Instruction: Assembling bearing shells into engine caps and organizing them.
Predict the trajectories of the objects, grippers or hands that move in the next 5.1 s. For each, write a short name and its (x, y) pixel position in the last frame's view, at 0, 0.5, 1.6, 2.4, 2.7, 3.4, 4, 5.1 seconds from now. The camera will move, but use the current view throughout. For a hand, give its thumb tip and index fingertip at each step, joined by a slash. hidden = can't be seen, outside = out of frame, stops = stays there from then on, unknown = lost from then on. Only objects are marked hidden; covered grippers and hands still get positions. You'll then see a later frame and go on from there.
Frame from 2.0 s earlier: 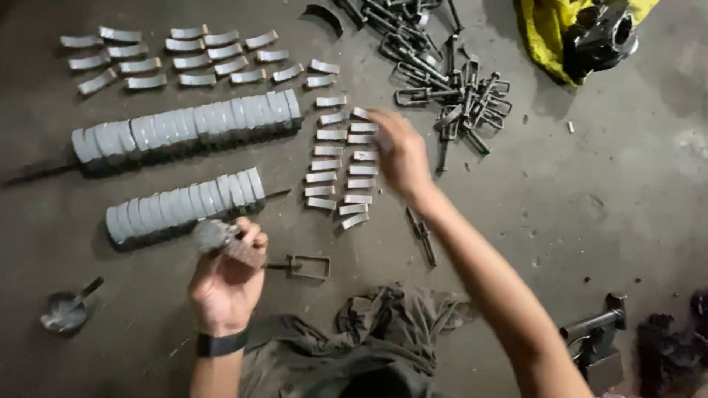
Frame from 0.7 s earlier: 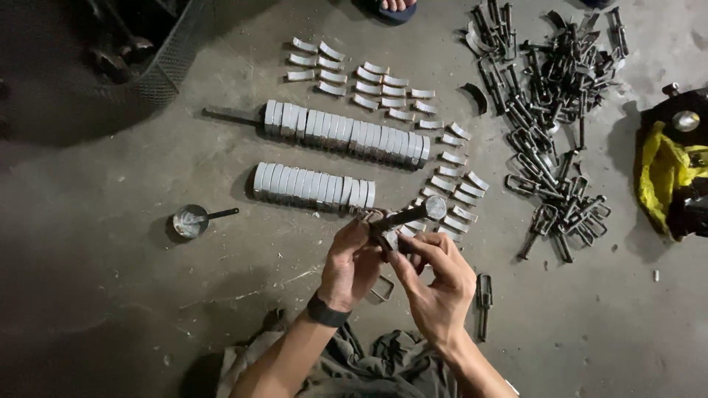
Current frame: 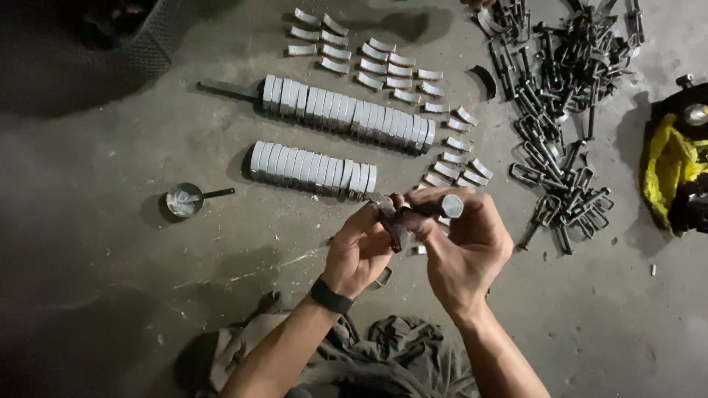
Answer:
bolt clamp with curved shoe assembly: (412, 214) (423, 221) (409, 230) (406, 252) (400, 248) (409, 235) (381, 229) (346, 296)
dark curved metal strip: (388, 219) (390, 218) (381, 215) (391, 243) (386, 238) (402, 217) (373, 209) (372, 296)
U-frame clamp with pale bolt head: (383, 276) (383, 276) (383, 276) (383, 276) (383, 276) (383, 276) (383, 276) (404, 281)
left hand: (369, 208)/(385, 207) (374, 207)/(386, 202) (394, 226)/(397, 210) (406, 254)/(403, 236) (399, 254)/(398, 234) (386, 239)/(400, 193) (377, 233)/(371, 198) (358, 260)/(384, 269)
right hand: (423, 215)/(428, 194) (438, 222)/(444, 208) (444, 255)/(454, 244) (436, 266)/(443, 283) (426, 268)/(435, 287) (432, 258)/(434, 265) (395, 260)/(390, 288) (451, 296)/(440, 270)

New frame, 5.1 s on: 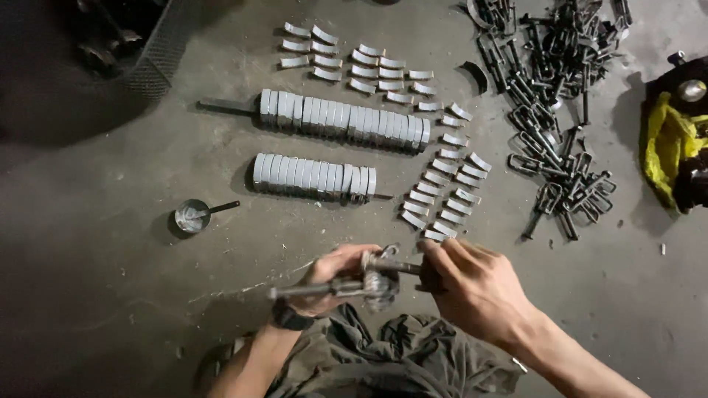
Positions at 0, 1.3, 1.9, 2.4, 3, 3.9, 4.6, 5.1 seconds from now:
bolt clamp with curved shoe assembly: (348, 287) (359, 295) (361, 291) (363, 294) (358, 280) (376, 265) (378, 267) (377, 271)
dark curved metal strip: (374, 285) (381, 281) (382, 278) (385, 280) (373, 262) (364, 254) hidden hidden
U-frame clamp with pale bolt head: (405, 269) (481, 314) (552, 343) (434, 285) (439, 295) (419, 287) (418, 284) (420, 271)
left hand: (358, 251)/(384, 258) (373, 254)/(399, 261) (369, 247)/(398, 255) (376, 255)/(400, 261) (363, 243)/(383, 250) (361, 268)/(365, 224) (366, 279)/(370, 222) (359, 270)/(365, 226)
right hand: (450, 279)/(437, 255) (475, 306)/(478, 269) (485, 296)/(502, 268) (454, 295)/(448, 266) (418, 303)/(420, 293) (398, 310)/(394, 313) (415, 301)/(393, 308) (438, 286)/(433, 255)

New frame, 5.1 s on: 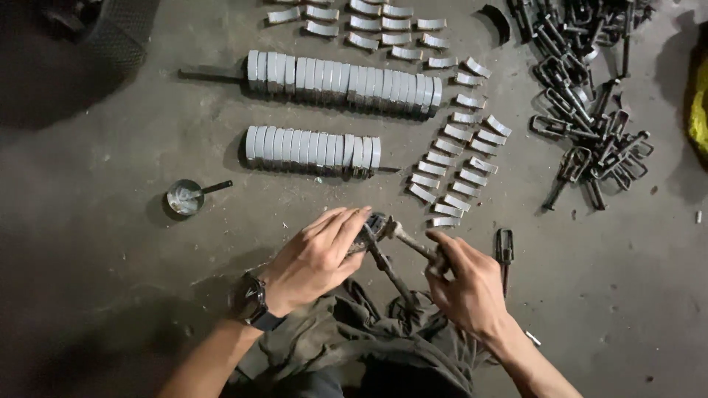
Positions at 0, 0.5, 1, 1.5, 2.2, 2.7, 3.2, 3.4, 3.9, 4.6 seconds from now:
bolt clamp with curved shoe assembly: (378, 254) (374, 244) (342, 239) (343, 235) (363, 235) (375, 223) (346, 229) (341, 225) (370, 269) (375, 275)
dark curved metal strip: hidden hidden (364, 243) (363, 239) (349, 234) hidden hidden hidden hidden hidden
U-frame clamp with pale bolt head: (425, 252) (466, 262) (428, 267) (457, 260) (385, 260) stops
dark U-frame bolt clamp: (504, 256) (504, 256) (504, 256) (504, 256) (504, 256) (504, 256) (511, 252) (512, 252) (436, 385) (386, 327)
left hand: (359, 252)/(364, 206) (360, 251)/(357, 211) (342, 256)/(382, 243) (346, 252)/(378, 246) (353, 241)/(341, 201) (360, 227)/(357, 188) (346, 232)/(339, 212) (349, 231)/(337, 218) (367, 276)/(374, 247) (379, 283)/(380, 258)
right hand: (444, 268)/(440, 236) (462, 266)/(460, 234) (447, 265)/(447, 240) (451, 260)/(452, 230) (392, 267)/(394, 249) (397, 248)/(405, 258) (484, 231)/(491, 223) (505, 245)/(524, 243) (418, 337)/(384, 299) (409, 358)/(390, 333)

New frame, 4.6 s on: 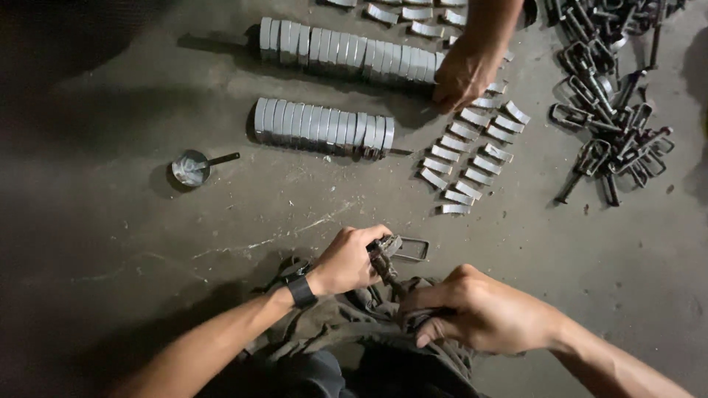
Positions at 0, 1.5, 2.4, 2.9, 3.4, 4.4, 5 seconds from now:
bolt clamp with curved shoe assembly: (384, 261) (377, 180) (246, 56) hidden hidden hidden hidden
dark U-frame bolt clamp: (415, 307) (416, 234) (386, 225) (396, 182) (537, 203) (551, 266) (551, 266)
U-frame clamp with long hex bolt: (582, 169) (582, 169) (582, 169) (582, 169) (582, 169) (576, 219) (467, 212)
left hand: (385, 271)/(388, 245) (330, 212)/(323, 196) (250, 82)/(248, 97) outside (391, 97)/(397, 70) (469, 242)/(473, 240) (443, 247)/(448, 241)
right hand: (417, 347)/(398, 320) (395, 222)/(389, 224) (380, 221)/(373, 224) (388, 191)/(382, 200) (523, 200)/(519, 203) (634, 203)/(614, 193) (489, 196)/(474, 183)

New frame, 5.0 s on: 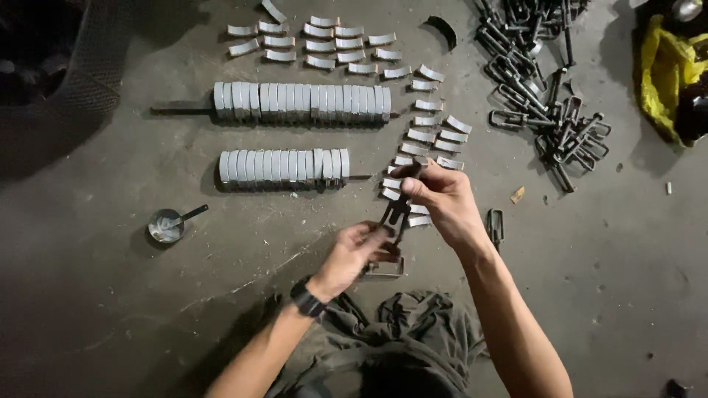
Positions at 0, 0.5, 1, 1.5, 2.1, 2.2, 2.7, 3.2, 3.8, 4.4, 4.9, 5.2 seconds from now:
U-frame clamp with long hex bolt: (400, 205) (309, 186) (247, 178) (328, 164) (344, 196) (346, 196) (340, 203) (343, 203) (374, 227) (407, 252) (373, 213) (359, 217)
gray-coated curved shoe: (344, 164) (356, 187) (361, 172) (327, 189) (338, 206) (338, 205) (327, 213) (329, 212) (345, 218) (367, 232) (358, 218) (335, 215)
small gray curved shell: (418, 221) (418, 221) (418, 221) (418, 221) (418, 221) (418, 221) (418, 221) (415, 212) (377, 239) (373, 243) (357, 225) (341, 216)
left hand: (385, 239)/(391, 234) (293, 224)/(293, 220) (249, 213)/(244, 199) (308, 216)/(303, 166) (312, 207)/(329, 195) (319, 210)/(331, 194) (312, 219)/(325, 195) (310, 219)/(322, 194) (318, 236)/(333, 206) (348, 257)/(354, 222) (336, 221)/(350, 212) (327, 212)/(342, 201)
right hand: (404, 184)/(396, 177) (361, 189)/(362, 179) (368, 196)/(367, 194) (346, 226)/(346, 218) (342, 196)/(339, 180) (341, 197)/(342, 183) (408, 215)/(403, 176) (419, 234)/(410, 219) (383, 256)/(397, 237) (371, 261)/(375, 246) (361, 226)/(366, 190) (371, 217)/(378, 162)

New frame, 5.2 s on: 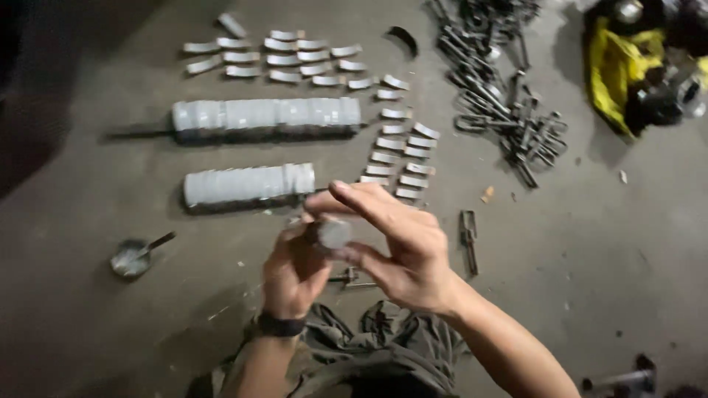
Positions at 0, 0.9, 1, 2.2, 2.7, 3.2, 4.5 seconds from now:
U-frame clamp with long hex bolt: (329, 234) (292, 221) (291, 230) (324, 215) (345, 223) (327, 250) (355, 261)
gray-coated curved shoe: (306, 231) (286, 226) (279, 229) (316, 250) (323, 244) (320, 246) (326, 249)
small gray curved shell: (311, 233) (324, 212) (313, 213) hidden hidden hidden hidden
dark curved metal strip: hidden (558, 119) (556, 120) (333, 246) (323, 240) stops
left hand: (296, 232)/(310, 219) (278, 220)/(285, 219) (276, 225)/(281, 221) (283, 243)/(307, 219) (301, 239)/(315, 231) (295, 242)/(317, 225) (306, 245)/(323, 231)
right hand: (338, 238)/(338, 183) (561, 113)/(559, 112) (558, 114)/(556, 114) (341, 273)/(351, 253) (333, 264)/(342, 236) (301, 292)/(295, 240) (332, 292)/(353, 260)

